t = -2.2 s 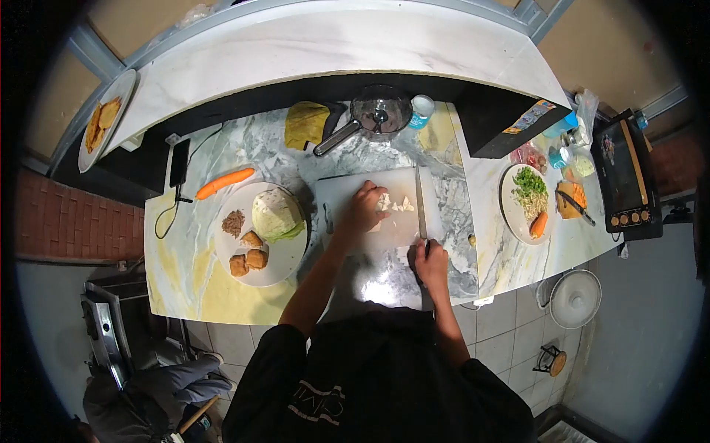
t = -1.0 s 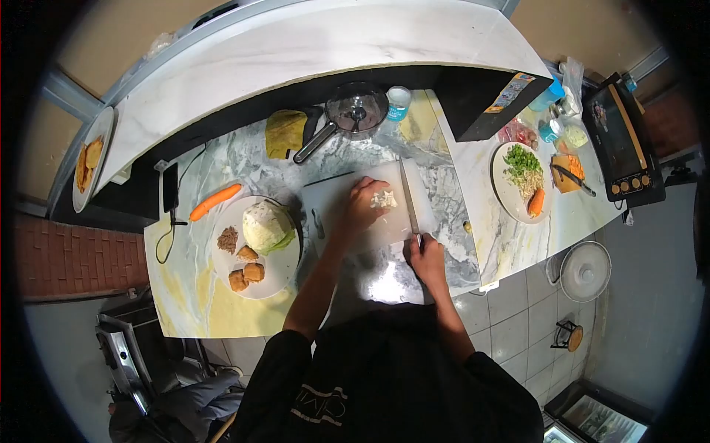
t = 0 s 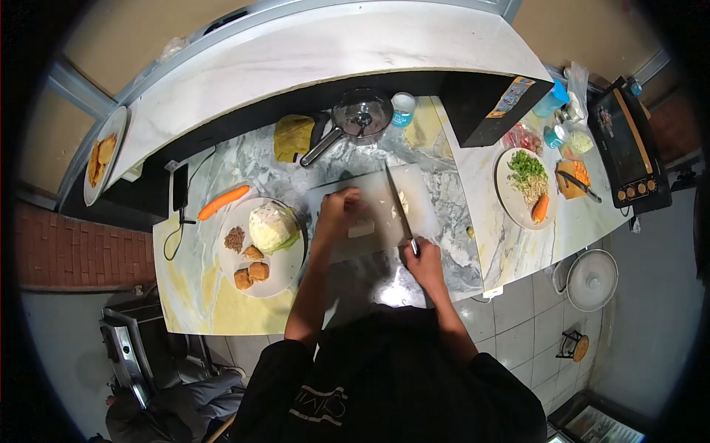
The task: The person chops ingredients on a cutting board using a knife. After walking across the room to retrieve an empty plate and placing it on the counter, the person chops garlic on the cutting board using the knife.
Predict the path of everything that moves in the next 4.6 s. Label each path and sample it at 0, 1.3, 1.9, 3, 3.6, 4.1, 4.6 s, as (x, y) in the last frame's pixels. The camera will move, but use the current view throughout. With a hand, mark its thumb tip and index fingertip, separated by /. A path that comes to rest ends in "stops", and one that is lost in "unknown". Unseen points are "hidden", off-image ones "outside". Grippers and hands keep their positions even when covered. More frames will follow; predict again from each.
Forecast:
large kitchen knife with black handle: (404, 219) (386, 229) (387, 229) (415, 219) stops
pale rectangular block of tempeh: (362, 229) (360, 224) (366, 223) (348, 200) (345, 198) stops
left hand: (365, 209)/(360, 192) (363, 234)/(346, 214) (372, 234)/(362, 212) (350, 204)/(337, 206) (348, 195)/(335, 184) (407, 220)/(400, 188) (400, 213)/(397, 202)
right hand: (408, 243)/(412, 246) (389, 250)/(395, 253) (393, 246)/(400, 256) (414, 239)/(419, 250) (417, 237)/(423, 249) stops

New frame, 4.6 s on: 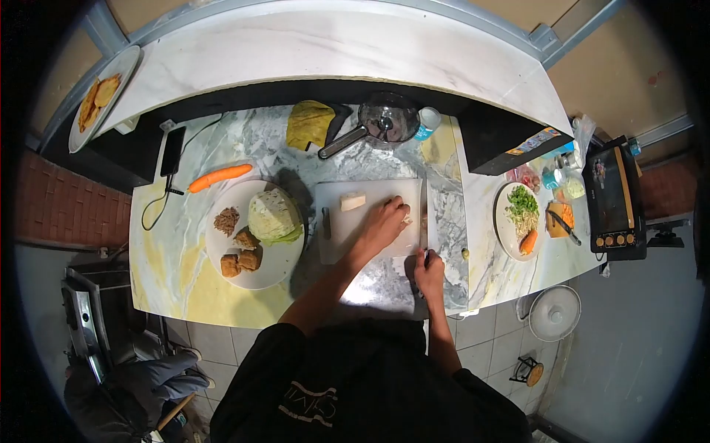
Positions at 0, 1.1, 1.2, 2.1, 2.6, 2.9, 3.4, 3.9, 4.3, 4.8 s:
large kitchen knife with black handle: (424, 231) (415, 233) (411, 234) (400, 234) (387, 235) (399, 232) (396, 229) (391, 232) (390, 232) (381, 234)
pile of small pale chopped pieces: (405, 218) (400, 220) (397, 220) (374, 223) stops
left hand: (406, 224)/(406, 213) (402, 228)/(401, 215) (401, 225)/(401, 216) (378, 236)/(380, 212) (371, 238)/(375, 213) (366, 239)/(371, 218) (362, 221)/(366, 212) (367, 223)/(364, 218) (360, 236)/(356, 218) (367, 237)/(366, 220)
right hand: (420, 249)/(423, 259) (412, 251)/(414, 262) (410, 252)/(410, 265) (398, 253)/(400, 264) (387, 254)/(390, 262) (399, 253)/(399, 260) (397, 249)/(400, 260) (393, 253)/(394, 260) (390, 251)/(393, 259) (378, 257)/(380, 262)

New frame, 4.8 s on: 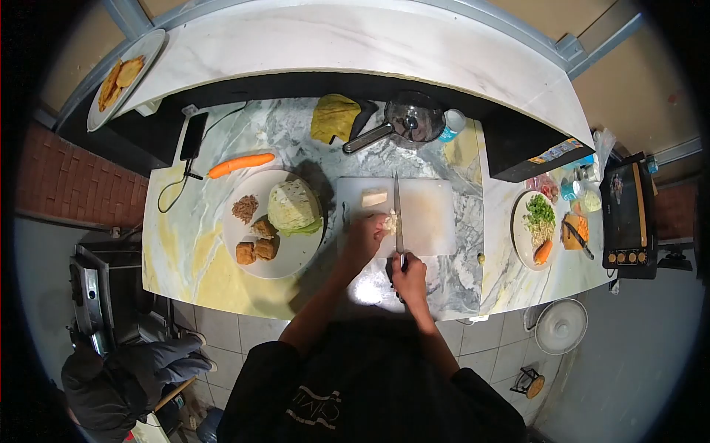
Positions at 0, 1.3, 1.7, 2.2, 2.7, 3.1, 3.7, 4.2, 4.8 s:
large kitchen knife with black handle: (399, 233) (404, 230) (408, 227) (398, 249) (385, 249) stops
left hand: (386, 235)/(386, 217) (390, 229)/(390, 220) (372, 227)/(374, 217) (364, 229)/(367, 219) (363, 232)/(363, 227) (368, 242)/(366, 231) (369, 249)/(364, 229) stops
right hand: (395, 255)/(396, 260) (400, 251)/(403, 253) (405, 249)/(407, 251) (405, 276)/(406, 261) (400, 282)/(396, 249) (400, 279)/(390, 245) (398, 279)/(387, 244) (400, 282)/(384, 248) (400, 279)/(388, 243)

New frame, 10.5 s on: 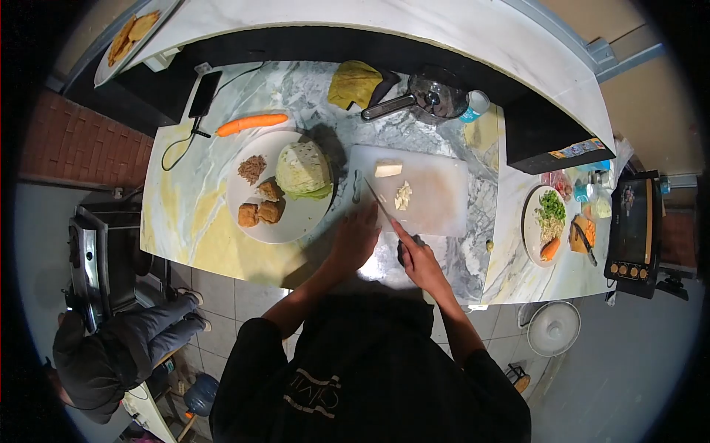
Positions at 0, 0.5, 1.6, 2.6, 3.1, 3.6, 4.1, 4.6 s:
large kitchen knife with black handle: (392, 220) (401, 219) (429, 225) (422, 226) (439, 204) (455, 216) (475, 263) hidden
left hand: (378, 230)/(372, 207) (377, 210)/(375, 207) (382, 201)/(383, 193) (379, 201)/(378, 200) (384, 198)/(383, 193) (384, 198)/(383, 194) (479, 273)/(474, 276) outside
right hand: (408, 255)/(396, 220) (406, 237)/(404, 208) (428, 242)/(424, 219) (420, 244)/(419, 221) (435, 223)/(443, 206) (448, 238)/(458, 223) (483, 384)/(484, 377) outside

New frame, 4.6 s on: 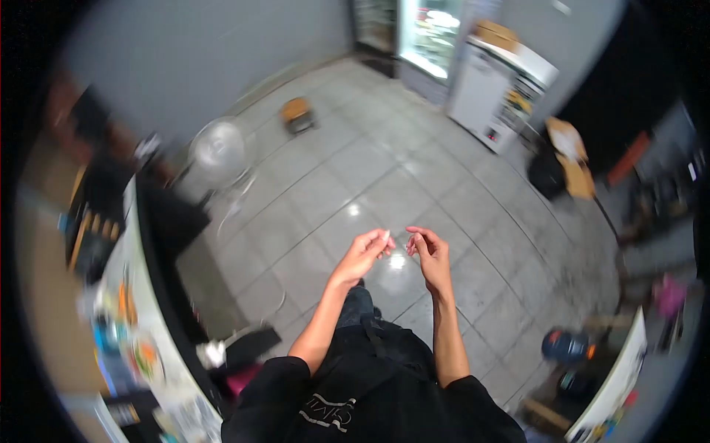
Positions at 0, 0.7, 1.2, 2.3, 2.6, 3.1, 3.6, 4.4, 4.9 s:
left hand: (387, 235)/(392, 246) (582, 228)/(578, 235) (632, 229)/(630, 235) (667, 288)/(666, 289) (671, 306)/(669, 308) (670, 339)/(668, 341) (662, 369)/(660, 369) (655, 377)/(655, 374) (664, 366)/(663, 366)
right hand: (414, 235)/(407, 230) (583, 252)/(583, 248) (627, 251)/(630, 249) (663, 295)/(664, 294) (667, 313)/(668, 312) (663, 350)/(662, 350) (650, 387)/(649, 388) (644, 396)/(643, 399) unknown

